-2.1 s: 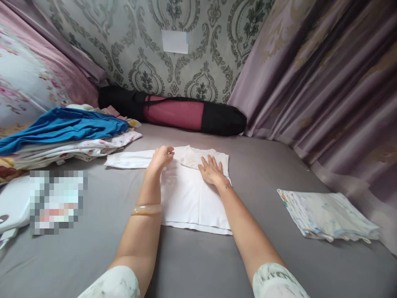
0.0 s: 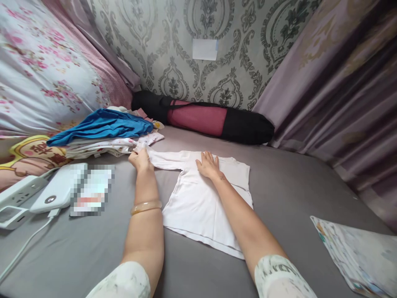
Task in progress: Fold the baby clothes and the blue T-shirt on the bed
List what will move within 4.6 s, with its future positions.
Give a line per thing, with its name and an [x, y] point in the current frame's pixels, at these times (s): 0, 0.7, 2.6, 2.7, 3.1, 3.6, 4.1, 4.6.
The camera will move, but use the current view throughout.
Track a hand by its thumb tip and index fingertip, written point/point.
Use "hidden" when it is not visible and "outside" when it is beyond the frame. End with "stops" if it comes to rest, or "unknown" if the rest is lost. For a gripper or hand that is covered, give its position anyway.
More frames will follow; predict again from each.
left hand: [144, 149]/[143, 148] [149, 133]/[145, 132] [190, 167]/[195, 158] [190, 168]/[196, 159] [201, 162]/[207, 152] [208, 166]/[204, 159] [204, 162]/[196, 155] [202, 161]/[194, 155]
right hand: [197, 159]/[201, 152] [174, 166]/[185, 152] [231, 171]/[229, 166] [233, 172]/[231, 167] [222, 169]/[224, 160] [210, 173]/[211, 164] [215, 171]/[222, 164] [223, 170]/[231, 165]

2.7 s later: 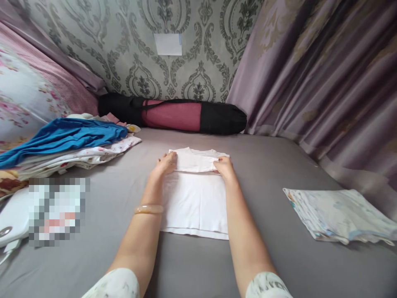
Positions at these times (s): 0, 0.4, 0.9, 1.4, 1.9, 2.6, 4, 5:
left hand: [172, 166]/[177, 157] [182, 158]/[187, 148] [190, 161]/[186, 155] [185, 158]/[177, 153] [183, 158]/[175, 153] [194, 158]/[191, 151] [188, 166]/[186, 157] [185, 204]/[187, 183]
right hand: [214, 163]/[212, 159] [203, 162]/[205, 153] [193, 167]/[193, 159] [197, 165]/[204, 158] [205, 163]/[212, 157] [206, 158]/[210, 151] [205, 173]/[207, 164] [213, 210]/[209, 191]

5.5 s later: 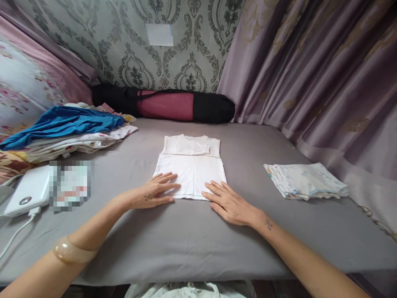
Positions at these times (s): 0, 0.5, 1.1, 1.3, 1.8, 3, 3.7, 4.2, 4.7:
white long-sleeved baby shirt: [191, 167] [191, 167] [191, 167] [192, 165] [192, 156] [192, 150] stops
left hand: [173, 199]/[181, 187] [150, 196]/[160, 197] [151, 192]/[157, 196] [152, 187]/[155, 187] [163, 150]/[164, 150] [172, 133]/[169, 135] [168, 146]/[172, 141] [168, 144]/[167, 140] [187, 140]/[186, 134]
right hand: [212, 204]/[201, 195] [231, 199]/[222, 199] [228, 191]/[223, 193] [229, 187]/[223, 188] [224, 154]/[222, 153] [218, 141]/[220, 144] [218, 147]/[217, 142] [218, 148]/[219, 144] [200, 142]/[200, 135]

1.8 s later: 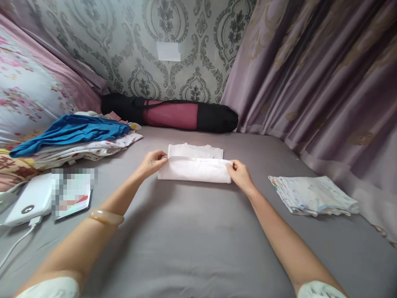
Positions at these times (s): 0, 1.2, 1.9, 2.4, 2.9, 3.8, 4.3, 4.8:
white long-sleeved baby shirt: [195, 166] [196, 159] stops
left hand: [167, 159]/[168, 159] [176, 142]/[173, 144] [172, 154]/[176, 150] [172, 153]/[171, 149] [190, 149]/[190, 143] [195, 155]/[193, 149] [191, 153]/[186, 149] [186, 152]/[180, 149]
right hand: [228, 165]/[226, 164] [222, 151]/[224, 153] [222, 157]/[220, 152] [221, 158]/[222, 154] [203, 152]/[204, 145] [197, 156]/[196, 150] [198, 156]/[198, 150] [202, 155]/[204, 150]

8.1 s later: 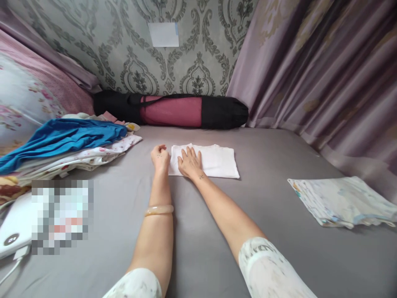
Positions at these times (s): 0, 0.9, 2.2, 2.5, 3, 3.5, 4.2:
left hand: [162, 151]/[165, 145] [157, 151]/[160, 145] [191, 154]/[190, 150] [198, 156]/[192, 150] [190, 154]/[185, 151] [190, 152]/[185, 149] [177, 150]/[182, 147]
right hand: [179, 157]/[182, 149] [165, 157]/[168, 149] [199, 157]/[199, 148] [205, 157]/[206, 150] [213, 155]/[217, 149] [221, 155]/[224, 149] [227, 152]/[225, 151]

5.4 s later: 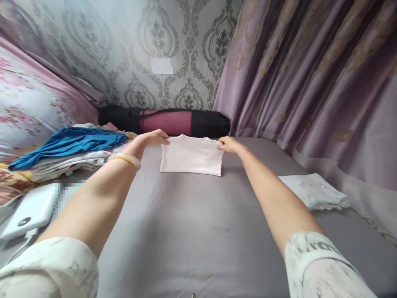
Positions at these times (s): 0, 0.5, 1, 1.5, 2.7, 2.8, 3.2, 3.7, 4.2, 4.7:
white long-sleeved baby shirt: [192, 155] [194, 166] [191, 178] stops
left hand: [169, 143]/[168, 143] [159, 161]/[167, 161] [152, 188]/[166, 186] [186, 174]/[187, 165] [184, 169]/[184, 164] [185, 169]/[184, 164] [190, 178]/[188, 168] [188, 176]/[186, 166] [184, 175]/[181, 166] [175, 171]/[172, 164]
right hand: [220, 148]/[217, 146] [225, 165]/[219, 165] [228, 190]/[218, 190] [195, 174]/[195, 163] [187, 173]/[187, 165] [188, 173]/[187, 165] [195, 175]/[195, 166] [199, 174]/[198, 164] [201, 174]/[200, 166] [209, 173]/[211, 165]

